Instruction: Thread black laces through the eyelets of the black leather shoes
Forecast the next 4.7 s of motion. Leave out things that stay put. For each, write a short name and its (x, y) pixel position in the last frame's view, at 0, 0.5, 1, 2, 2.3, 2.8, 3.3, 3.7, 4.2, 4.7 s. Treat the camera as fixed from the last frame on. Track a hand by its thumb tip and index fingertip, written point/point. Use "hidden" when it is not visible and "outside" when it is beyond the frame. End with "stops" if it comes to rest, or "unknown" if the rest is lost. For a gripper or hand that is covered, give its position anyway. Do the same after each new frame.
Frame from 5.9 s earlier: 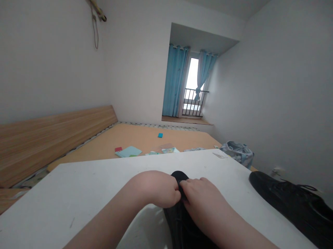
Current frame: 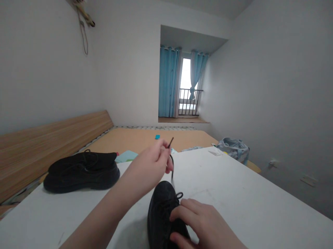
black leather shoe: (164, 219) (164, 224) (168, 229) (171, 224) (170, 228) (170, 229) (169, 226) (168, 225) (168, 227) (170, 221)
black shoelace: (172, 175) (171, 198) (181, 196) (180, 208) (180, 210) (181, 211) (181, 211) (180, 197) (179, 206) (184, 207)
left hand: (170, 149)/(171, 155) (163, 192)/(166, 195) (179, 203)/(171, 208) (163, 201)/(167, 194) (169, 205)/(167, 210) (173, 206)/(166, 214) (184, 196)/(173, 211) (190, 173)/(179, 195) (186, 180)/(175, 198) (176, 175)/(165, 192)
right hand: (177, 237)/(171, 225) (180, 219)/(170, 214) (184, 188)/(180, 198) (176, 195)/(182, 204) (175, 206)/(180, 207) (177, 204)/(178, 207) (177, 205)/(178, 207) (177, 206)/(173, 209) (174, 201)/(176, 211) (184, 187)/(181, 199)

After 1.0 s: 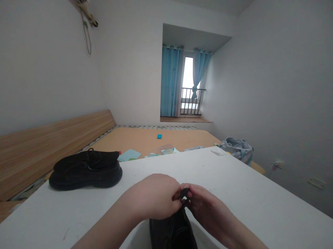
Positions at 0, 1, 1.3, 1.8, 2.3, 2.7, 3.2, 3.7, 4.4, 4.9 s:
black leather shoe: (171, 229) (174, 224) (173, 228) (173, 229) (172, 226) (171, 225) (171, 227) (173, 221) (172, 223) (171, 226)
black shoelace: (184, 196) (183, 208) (183, 210) (184, 212) (184, 211) (183, 198) (182, 206) (187, 207) (191, 188) (188, 190)
left hand: (182, 203)/(174, 208) (166, 201)/(170, 193) (172, 205)/(170, 210) (176, 206)/(169, 214) (187, 196)/(176, 211) (193, 173)/(183, 195) (190, 180)/(178, 198) (179, 175)/(168, 192) (172, 188)/(170, 197) (177, 210)/(170, 208)
right hand: (187, 188)/(183, 198) (178, 195)/(185, 204) (178, 206)/(183, 207) (179, 204)/(181, 206) (180, 205)/(181, 207) (180, 206)/(176, 209) (177, 201)/(178, 211) (187, 187)/(184, 199) (202, 186)/(193, 188) (199, 187)/(193, 187)

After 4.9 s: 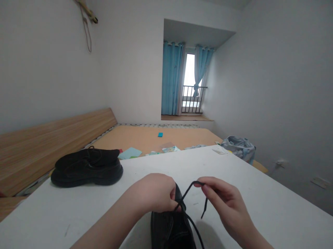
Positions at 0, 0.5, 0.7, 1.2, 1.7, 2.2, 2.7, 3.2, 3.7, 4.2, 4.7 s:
black shoelace: (189, 190) (189, 222) (188, 217) (187, 204) (195, 223) (188, 213) (189, 199) (186, 187) (197, 184) (196, 185) (165, 135)
left hand: (178, 209)/(170, 207) (177, 205)/(172, 211) (184, 190)/(176, 203) (195, 174)/(186, 192) (203, 189)/(183, 213) (174, 205)/(174, 205) (176, 198)/(173, 205) (178, 190)/(172, 198) (172, 187)/(165, 197) (175, 184)/(168, 197) (158, 122)/(147, 162)
right hand: (201, 187)/(194, 186) (197, 238)/(182, 244) (191, 196)/(188, 209) (182, 199)/(183, 202) (185, 206)/(185, 208) (181, 193)/(186, 208) (189, 179)/(196, 204) (188, 180)/(195, 201) (201, 176)/(213, 192) (214, 167)/(225, 185) (180, 195)/(179, 200)

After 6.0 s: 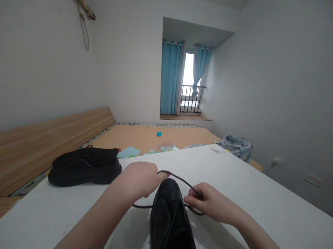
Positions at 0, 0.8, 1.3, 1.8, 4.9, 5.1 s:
black leather shoe: (171, 218) (171, 218) (171, 218) (171, 218) (157, 237) (158, 238)
black shoelace: (181, 180) (185, 184) (198, 161) (205, 199) (177, 203) (177, 203)
left hand: (169, 173)/(157, 186) (168, 172)/(166, 184) (178, 161)/(174, 168) (206, 186)/(210, 206) (191, 206)/(175, 206) (189, 205)/(175, 206)
right hand: (183, 200)/(194, 211) (190, 193)/(187, 199) (204, 164)/(206, 171) (208, 185)/(197, 187) (171, 226)/(167, 225) (182, 239)/(177, 243)

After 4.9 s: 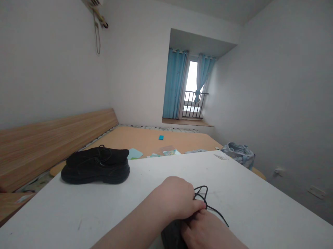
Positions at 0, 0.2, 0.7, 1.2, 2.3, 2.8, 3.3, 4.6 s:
black leather shoe: (174, 234) (175, 234) (183, 232) (189, 234) (178, 229) (180, 231) (181, 233) (181, 228)
black insole: hidden hidden (226, 207) (261, 171) (194, 213) (196, 217) (198, 220) (196, 217)
left hand: (206, 205)/(189, 206) (204, 205)/(189, 206) (193, 202)/(191, 207) (195, 235)/(195, 233) (185, 201)/(182, 199) (191, 202)/(178, 202) (193, 211)/(177, 203) (181, 201)/(177, 205)
right hand: (184, 226)/(180, 225) (198, 237)/(194, 239) (240, 186)/(238, 194) (302, 188)/(285, 181) outside unknown

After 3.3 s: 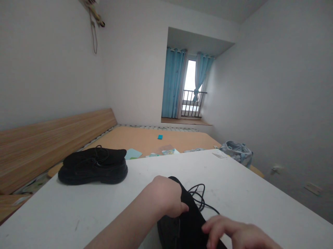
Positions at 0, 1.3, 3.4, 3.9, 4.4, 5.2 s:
black leather shoe: (93, 172) (93, 172) (93, 172) (93, 172) (93, 172) (95, 165)
black leather shoe: (176, 230) (176, 226) (210, 233) (127, 218) (69, 207) (69, 200)
black shoelace: (200, 198) (202, 193) hidden (55, 194) stops
black insole: (193, 217) (193, 215) (203, 205) (60, 181) stops
left hand: (189, 209)/(173, 201) (176, 199)/(173, 203) (190, 220)/(182, 225) (223, 242)/(232, 248) (224, 245)/(228, 242) (212, 223)/(225, 225)
right hand: outside (191, 176)/(194, 200) unknown

